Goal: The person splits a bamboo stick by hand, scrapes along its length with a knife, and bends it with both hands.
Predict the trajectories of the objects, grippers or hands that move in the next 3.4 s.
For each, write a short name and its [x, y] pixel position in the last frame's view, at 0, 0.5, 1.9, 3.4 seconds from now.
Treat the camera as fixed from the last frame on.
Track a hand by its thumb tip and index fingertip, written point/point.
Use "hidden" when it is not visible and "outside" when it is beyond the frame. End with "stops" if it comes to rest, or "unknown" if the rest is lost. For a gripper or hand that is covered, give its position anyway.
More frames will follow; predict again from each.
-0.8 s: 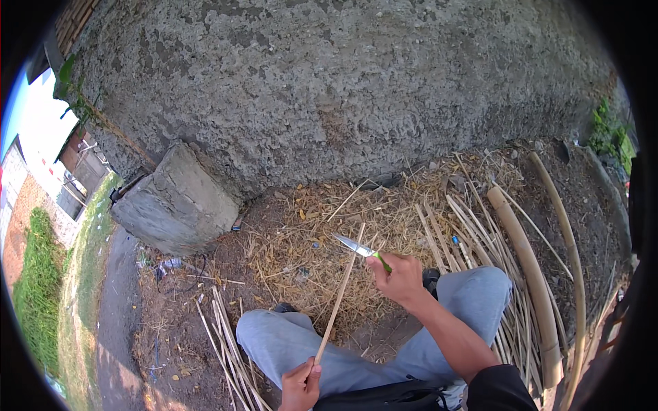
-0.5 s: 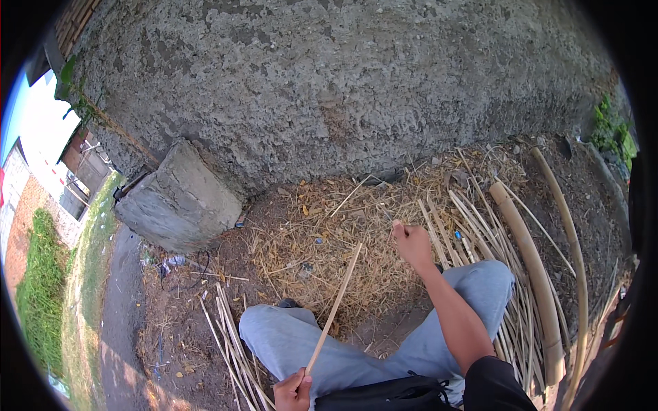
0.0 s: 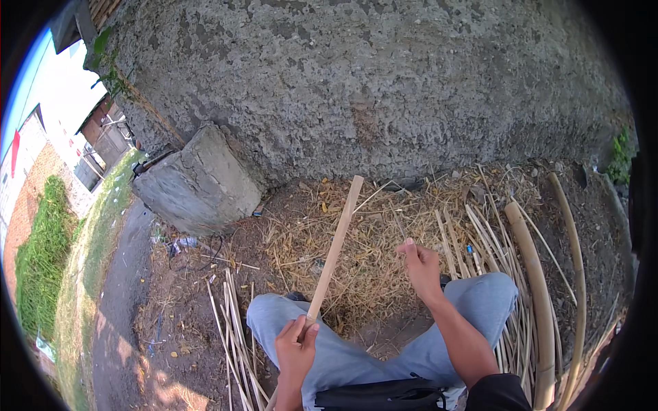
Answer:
thin flat bamboo strip: [321, 291] [353, 285] [358, 262] [348, 265]
knife with green handle: [403, 236] [418, 244] [362, 279] [356, 291]
left hand: [316, 327]/[310, 321] [351, 295]/[346, 288] [335, 301]/[345, 309] [325, 315]/[332, 320]
right hand: [407, 242]/[397, 253] [397, 246]/[392, 252] [366, 285]/[373, 277] [361, 298]/[367, 288]

